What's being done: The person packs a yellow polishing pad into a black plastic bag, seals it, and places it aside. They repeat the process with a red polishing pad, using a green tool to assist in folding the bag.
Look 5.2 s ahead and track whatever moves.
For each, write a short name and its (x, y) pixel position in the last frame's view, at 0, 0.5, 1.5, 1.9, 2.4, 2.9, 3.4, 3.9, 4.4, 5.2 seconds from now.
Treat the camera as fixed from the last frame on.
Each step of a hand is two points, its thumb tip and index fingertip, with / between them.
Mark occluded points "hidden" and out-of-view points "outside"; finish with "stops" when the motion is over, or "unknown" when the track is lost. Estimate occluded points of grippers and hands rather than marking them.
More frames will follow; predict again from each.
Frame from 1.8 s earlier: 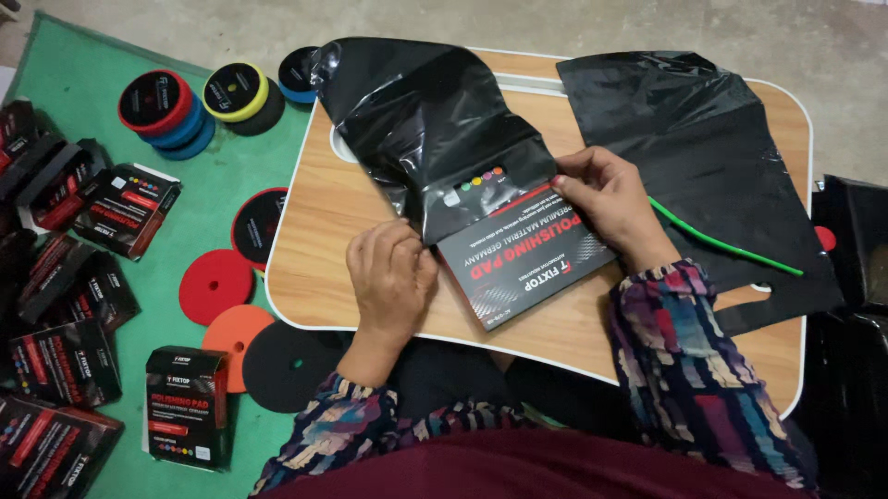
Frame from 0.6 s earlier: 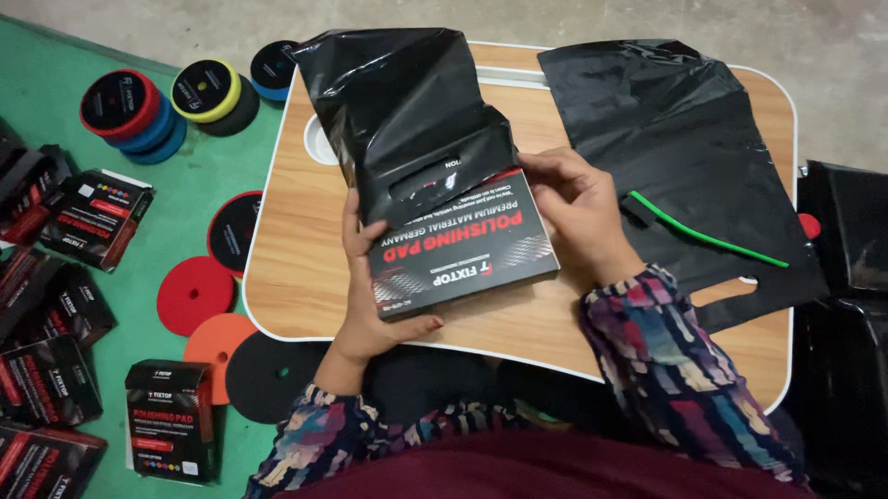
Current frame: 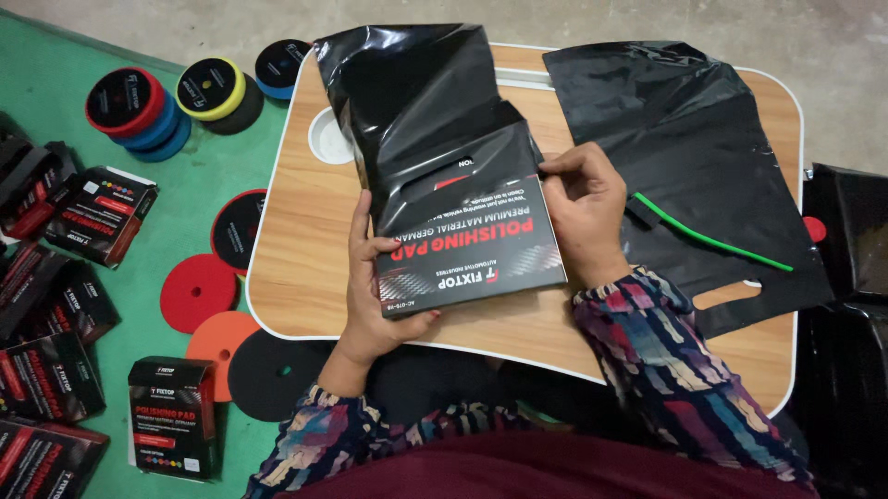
black plastic bag: (423, 118) (426, 120) (448, 128) (419, 129) (413, 156) (422, 165) (409, 145) (406, 145) (400, 141) (478, 138)
black Fixtop polishing pad box: (465, 236) (476, 246) (470, 255) (462, 254) (449, 225) hidden hidden hidden hidden hidden
left hand: (441, 318)/(393, 248) (458, 327)/(411, 266) (459, 328)/(418, 273) (459, 301)/(404, 260) (438, 278)/(373, 231) (498, 303)/(488, 266) (489, 227)/(489, 174) (515, 236)/(521, 196) (544, 162)/(540, 129) (600, 266)/(620, 217)
right hand: (548, 175)/(539, 167) (563, 180)/(551, 156) (566, 179)/(555, 165) (536, 197)/(527, 172) (508, 237)/(510, 182) (545, 183)/(555, 176) (520, 220)/(527, 217) (504, 256)/(510, 245) (502, 254)/(502, 243) (514, 272)/(514, 257)

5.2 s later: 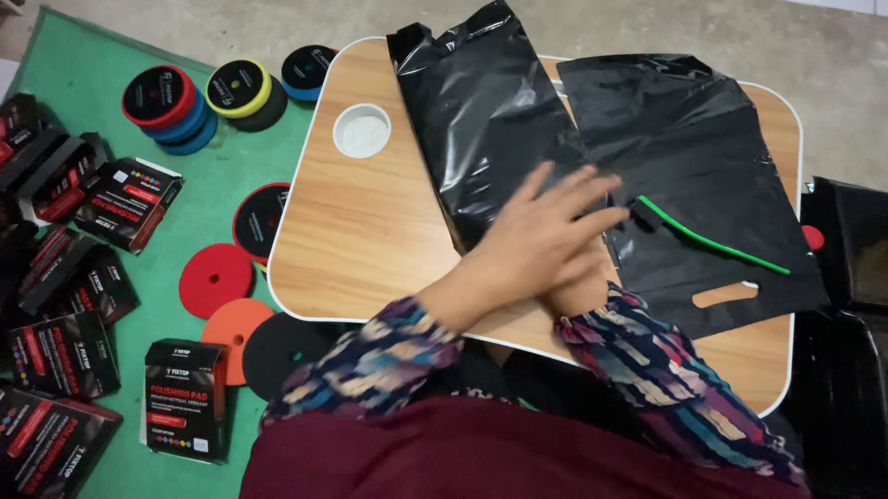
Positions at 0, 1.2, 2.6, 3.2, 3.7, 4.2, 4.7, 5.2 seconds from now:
black plastic bag: (488, 139) (456, 120) (474, 193) (472, 190) (468, 175) (463, 171) (455, 146) (451, 127)
left hand: (600, 259)/(620, 211) (499, 238)/(511, 194) (474, 156)/(461, 114) (449, 227)/(436, 125) (436, 187)/(446, 146) (409, 302)/(441, 268) (368, 178)/(370, 171) (417, 126)/(377, 71)
right hand: (518, 271)/(519, 256) (480, 230)/(495, 203) (504, 163)/(519, 112) (514, 190)/(502, 133) (517, 167)/(510, 136) (513, 156)/(499, 130) (606, 123)/(538, 113) (514, 140)/(518, 146)

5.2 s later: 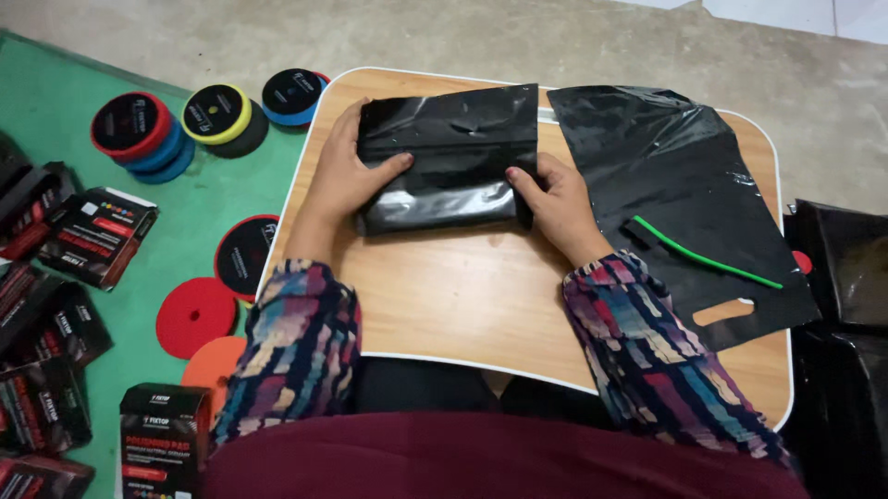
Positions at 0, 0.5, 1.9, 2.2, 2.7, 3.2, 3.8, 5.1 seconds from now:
black plastic bag: (447, 159) (444, 156) (827, 342) (731, 364) (814, 498) hidden hidden hidden
left hand: (411, 159)/(369, 102) (398, 112)/(394, 99) (661, 368)/(707, 342) (659, 431)/(688, 382) outside outside (242, 318)/(232, 302) (57, 435)/outside
right hand: (511, 171)/(515, 177) (508, 166)/(530, 179) outside (775, 326)/(756, 295) (802, 468)/(833, 441) outside/(770, 498) (245, 348)/(220, 322) (215, 369)/(204, 346)

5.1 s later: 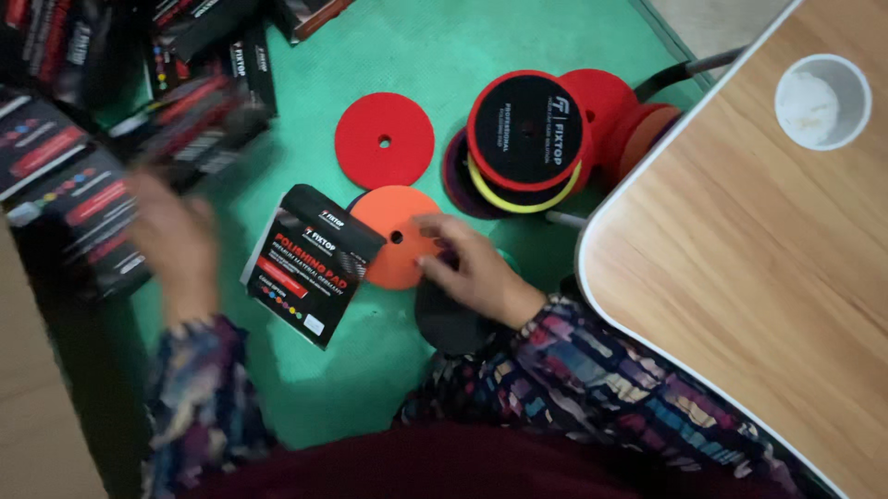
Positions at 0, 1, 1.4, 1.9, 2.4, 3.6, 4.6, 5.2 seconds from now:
black Fixtop polishing pad box: (86, 225) (388, 182) (384, 179) (399, 176) hidden (348, 114) stops
black Fixtop polishing pad box: (35, 146) (81, 192) (128, 157) (184, 156) (256, 311) (531, 358) outside outside
black Fixtop polishing pad box: hidden hidden hidden hidden (438, 118) hidden (507, 225) (507, 225)
left hand: (190, 202)/(140, 174) (89, 243)/(118, 245) (123, 181)/(141, 186) (177, 211)/(179, 191) (361, 258)/(363, 223) (390, 199)/(360, 140) outside outside
right hand: (419, 260)/(413, 225) (428, 217)/(449, 169) (425, 215)/(446, 168) (440, 209)/(463, 171) (475, 255)/(511, 161) (569, 220)/(576, 122) outside outside

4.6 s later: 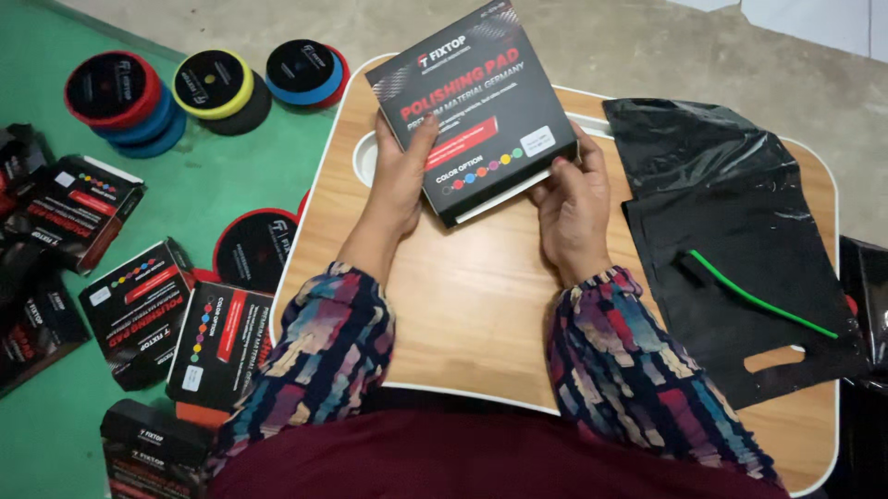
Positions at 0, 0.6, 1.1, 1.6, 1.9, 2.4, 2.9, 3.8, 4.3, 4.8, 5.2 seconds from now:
black Fixtop polishing pad box: (472, 114) (458, 120) (531, 149) (485, 130) (462, 147) (492, 104) (484, 112) (486, 113) (480, 115) (484, 117) (470, 115)
left hand: (430, 117)/(397, 100) (425, 137)/(397, 116) (493, 202)/(451, 160) (461, 182)/(471, 171) (477, 191)/(478, 183) (453, 151)/(415, 109) (435, 139)/(413, 106) (413, 134)/(355, 100) (415, 133)/(353, 99) (424, 135)/(358, 94) (400, 128)/(337, 92)
right hand: (554, 162)/(570, 130) (539, 186)/(561, 136) (541, 165)/(563, 131) (535, 182)/(592, 125) (528, 184)/(525, 144) (531, 173)/(531, 146) (513, 182)/(578, 125) (537, 172)/(522, 157) (521, 176)/(520, 147) (525, 187)/(526, 151) (528, 170)/(529, 146)

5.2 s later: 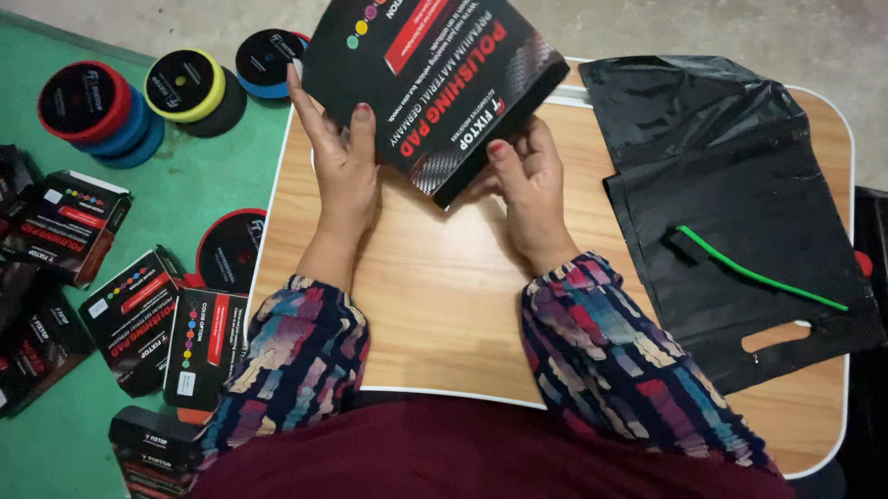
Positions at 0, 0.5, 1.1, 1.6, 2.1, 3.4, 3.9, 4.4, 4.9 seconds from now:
black Fixtop polishing pad box: (433, 86) (423, 81) (543, 166) (511, 199) (610, 210) (600, 168) (564, 221) (565, 165) (568, 161)
left hand: (360, 106)/(289, 71) (358, 132)/(245, 80) (440, 200)/(436, 192) (446, 219)/(423, 185) (526, 163)/(537, 60) (477, 170)/(435, 82) (519, 218)/(478, 144) (506, 173)/(481, 120) (514, 165)/(483, 119)
right hand: (496, 143)/(501, 116) (505, 157)/(533, 87) (695, 263)/(693, 149) (581, 286)/(555, 222) (762, 219)/(706, 142) (768, 97)/(747, 120) (675, 145)/(667, 84) (656, 93)/(657, 17) (704, 115)/(708, 45)

